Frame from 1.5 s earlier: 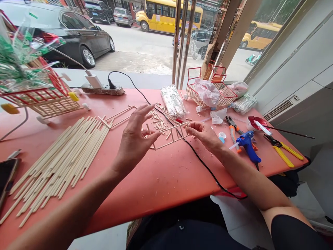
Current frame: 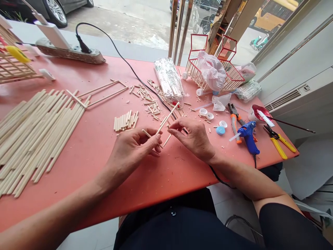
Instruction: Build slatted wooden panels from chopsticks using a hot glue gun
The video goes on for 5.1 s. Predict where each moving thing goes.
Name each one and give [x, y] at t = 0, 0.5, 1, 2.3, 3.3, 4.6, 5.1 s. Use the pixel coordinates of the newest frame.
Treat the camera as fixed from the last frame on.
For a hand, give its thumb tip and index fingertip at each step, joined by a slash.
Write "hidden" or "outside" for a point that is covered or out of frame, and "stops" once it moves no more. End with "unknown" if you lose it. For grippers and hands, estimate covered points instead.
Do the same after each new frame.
ladder-shaped chopstick panel: [168, 124] [168, 123] [168, 123] [162, 113] [168, 114] [166, 112] [175, 127]
short chopstick piece: [169, 128] [167, 128] [167, 128] [159, 120] [166, 122] [163, 119] [168, 133]
left hand: [165, 135]/[162, 142] [167, 135]/[164, 140] [166, 136]/[163, 139] [153, 126]/[149, 127] [160, 127]/[156, 129] [154, 125]/[150, 127] [160, 132]/[156, 137]
right hand: [167, 129]/[169, 133] [166, 130]/[168, 133] [166, 130]/[169, 134] [172, 124]/[172, 128] [168, 129]/[170, 133] [180, 117]/[180, 127] [203, 100]/[193, 112]

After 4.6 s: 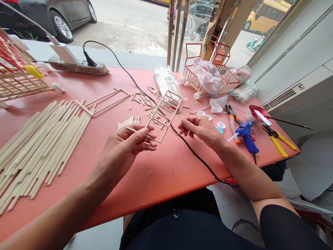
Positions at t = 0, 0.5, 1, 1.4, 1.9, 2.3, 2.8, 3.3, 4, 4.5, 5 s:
ladder-shaped chopstick panel: [165, 116] [174, 130] [169, 131] [167, 130] [165, 133] stops
short chopstick piece: [162, 122] [167, 135] [164, 135] [160, 133] [159, 135] [158, 138] [156, 137] [156, 135] [156, 136] stops
left hand: [154, 128]/[150, 130] [159, 134]/[156, 140] [163, 138]/[157, 137] [166, 141]/[162, 142] [163, 141]/[159, 147] [164, 137]/[160, 136] [163, 136]/[156, 135] [166, 141]/[159, 146] [166, 140]/[161, 142] [164, 138]/[159, 145] [162, 136]/[158, 143]
right hand: [178, 120]/[178, 129] [197, 103]/[191, 115] [181, 122]/[186, 128] [180, 121]/[184, 128] [178, 124]/[182, 130] stops

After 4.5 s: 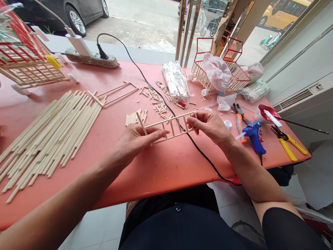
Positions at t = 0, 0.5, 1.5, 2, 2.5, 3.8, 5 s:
left hand: [171, 131]/[165, 139] [169, 129]/[164, 136] [164, 123]/[161, 133] [165, 123]/[161, 134] [162, 124]/[160, 125] [168, 129]/[163, 127] [170, 124]/[165, 129]

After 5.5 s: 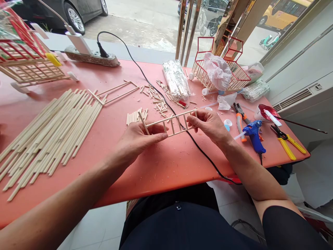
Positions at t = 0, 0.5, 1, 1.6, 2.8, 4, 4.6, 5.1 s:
ladder-shaped chopstick panel: [171, 125] [172, 125] [171, 128] [169, 129] [179, 130] [183, 136] [185, 120] [176, 124]
short chopstick piece: [165, 128] [166, 128] [165, 131] [163, 133] [175, 135] [179, 139] [176, 123] [168, 128]
short chopstick piece: hidden hidden hidden hidden hidden hidden [148, 116] [160, 131]
left hand: [173, 134]/[169, 134] [173, 127]/[166, 125] [170, 124]/[165, 125] [164, 124]/[161, 130] [144, 123]/[146, 124] [147, 124]/[145, 130] [151, 115]/[146, 115] [164, 130]/[156, 128]
right hand: [188, 116]/[188, 124] [187, 117]/[189, 124] [186, 117]/[188, 125] [183, 119]/[187, 127] [190, 122]/[195, 126] [191, 124]/[200, 130] [201, 110]/[208, 116] [194, 113]/[201, 118]

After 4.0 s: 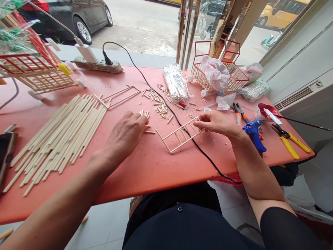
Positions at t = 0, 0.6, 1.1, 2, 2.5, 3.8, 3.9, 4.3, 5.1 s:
ladder-shaped chopstick panel: [182, 135] [180, 118] [172, 123] [171, 126] [171, 127] [183, 122] [183, 122] [180, 121] [180, 121]
short chopstick piece: [177, 138] [172, 121] [165, 126] [165, 129] [165, 131] [178, 124] stops
short chopstick piece: hidden [148, 117] [159, 130] [160, 134] [161, 136] [149, 118] [150, 118] [155, 128] [162, 129]
left hand: [148, 125]/[146, 131] [151, 116]/[146, 116] [163, 129]/[156, 128] [165, 131]/[159, 130] [165, 134]/[159, 134] [153, 118]/[147, 119] [156, 119]/[148, 119] [162, 125]/[155, 123] [166, 127]/[161, 128]
right hand: [190, 124]/[200, 130] [198, 110]/[206, 116] [191, 112]/[199, 118] [189, 113]/[198, 119] [190, 114]/[197, 121] [192, 115]/[204, 122] [191, 114]/[202, 123] [205, 110]/[210, 120] [250, 137]/[256, 133]

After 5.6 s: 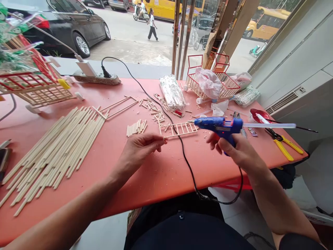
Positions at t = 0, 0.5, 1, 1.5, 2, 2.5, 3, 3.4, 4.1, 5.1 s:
blue hot glue gun: [223, 128] [196, 135] [195, 135] [197, 135] [197, 134] [199, 133] [198, 135] [201, 135] [189, 134] [188, 135]
short chopstick piece: [164, 140] [163, 138] [163, 138] [163, 138] [163, 137] [160, 134] [150, 129] [153, 130] [155, 135] [155, 135]
left hand: [167, 141]/[167, 142] [162, 140]/[163, 141] [163, 140]/[163, 140] [163, 140]/[164, 140] [164, 140]/[164, 141] [162, 135]/[161, 135] [154, 128]/[148, 125] [158, 131]/[155, 130] [158, 134]/[156, 139] [155, 134]/[153, 139]
right hand: [219, 138]/[213, 142] [197, 141]/[198, 154] [197, 142]/[204, 157] [198, 142]/[204, 158] [198, 141]/[204, 157] [198, 141]/[199, 149] [196, 143]/[197, 148] [199, 143]/[198, 153] [189, 141]/[195, 156] [188, 144]/[196, 157]

